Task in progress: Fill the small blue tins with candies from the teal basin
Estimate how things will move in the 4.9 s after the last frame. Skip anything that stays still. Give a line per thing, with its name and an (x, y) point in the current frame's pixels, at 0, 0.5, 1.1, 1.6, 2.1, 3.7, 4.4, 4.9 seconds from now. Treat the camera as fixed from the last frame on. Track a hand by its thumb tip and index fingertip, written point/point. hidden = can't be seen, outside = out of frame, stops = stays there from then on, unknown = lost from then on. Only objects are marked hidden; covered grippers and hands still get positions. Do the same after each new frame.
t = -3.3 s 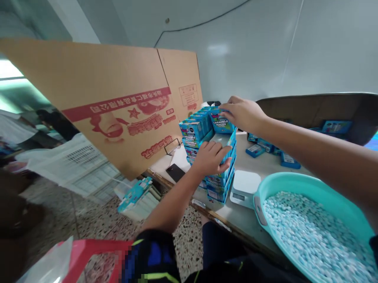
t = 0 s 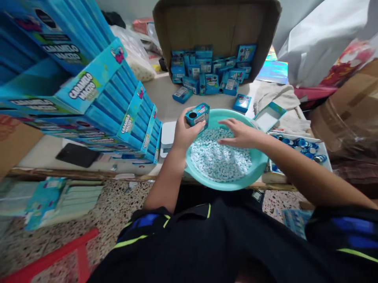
small blue candy tin with round opening: (198, 115) (196, 122) (204, 129) (200, 129) (195, 131) (195, 136) (198, 131) (205, 133)
left hand: (206, 121)/(199, 109) (202, 128)/(197, 116) (207, 137)/(205, 124) (205, 126)/(200, 118) (191, 120)/(193, 116) (202, 133)/(190, 112) (211, 128)/(196, 109) (218, 134)/(200, 113)
right hand: (217, 144)/(217, 124) (203, 181)/(193, 155) (217, 188)/(197, 167) (217, 185)/(197, 170) (215, 184)/(198, 169) (220, 182)/(204, 175) (216, 180)/(210, 159) (200, 170)/(202, 154)

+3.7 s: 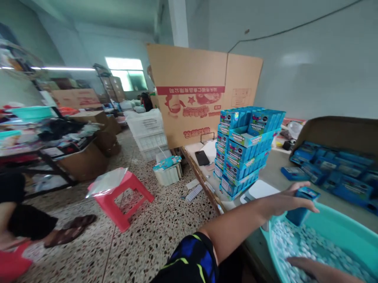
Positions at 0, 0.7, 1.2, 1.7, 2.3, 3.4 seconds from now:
small blue candy tin with round opening: (302, 206) (311, 205) (320, 214) (313, 211) (317, 223) (315, 230)
handful of white and blue candies: hidden hidden (294, 242) (321, 237) (363, 229) (345, 223)
left hand: (319, 209)/(310, 182) (341, 216)/(323, 185) (350, 231)/(327, 192) (338, 214)/(312, 186) (326, 239)/(326, 220) (330, 237)/(332, 225)
right hand: outside/(275, 258) outside/(302, 251) (280, 244)/(292, 233) (286, 228)/(289, 221) (350, 207)/(363, 209) (351, 204)/(356, 206)

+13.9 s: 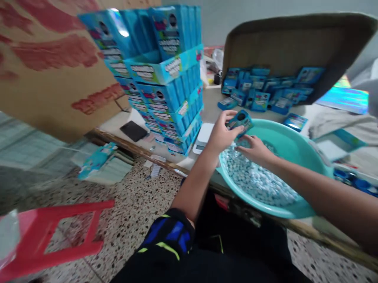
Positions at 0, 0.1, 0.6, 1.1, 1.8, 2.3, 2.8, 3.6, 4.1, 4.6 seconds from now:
small blue candy tin with round opening: (240, 124) (240, 125) (241, 128) (244, 133) (247, 136) (247, 136) (248, 143) (251, 154) stops
handful of white and blue candies: hidden hidden hidden hidden hidden (249, 156) (283, 129) (262, 137) (260, 138) (263, 138)
left hand: (242, 126)/(237, 114) (242, 126)/(239, 115) (243, 127)/(240, 119) (249, 130)/(235, 125) (255, 130)/(241, 128) (254, 136)/(237, 128) (258, 145)/(249, 131) (257, 158)/(257, 143) (254, 153)/(250, 140) (248, 145)/(254, 138)
right hand: (235, 147)/(237, 141) (233, 149)/(238, 140) (224, 163)/(226, 148) (230, 181)/(226, 161) (242, 186)/(230, 172) (248, 166)/(241, 163) (269, 124)/(274, 123) (259, 122)/(261, 124) (257, 121)/(256, 125) (257, 119)/(257, 127)

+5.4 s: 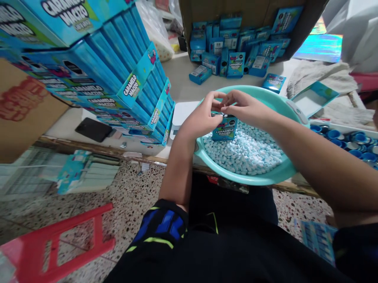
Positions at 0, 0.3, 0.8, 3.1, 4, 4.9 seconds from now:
left hand: (220, 119)/(226, 99) (218, 120)/(229, 103) (221, 121)/(228, 108) (221, 120)/(226, 115) (227, 122)/(227, 116) (223, 123)/(227, 121)
right hand: (218, 111)/(224, 106) (216, 120)/(227, 108) (221, 120)/(226, 110) unknown

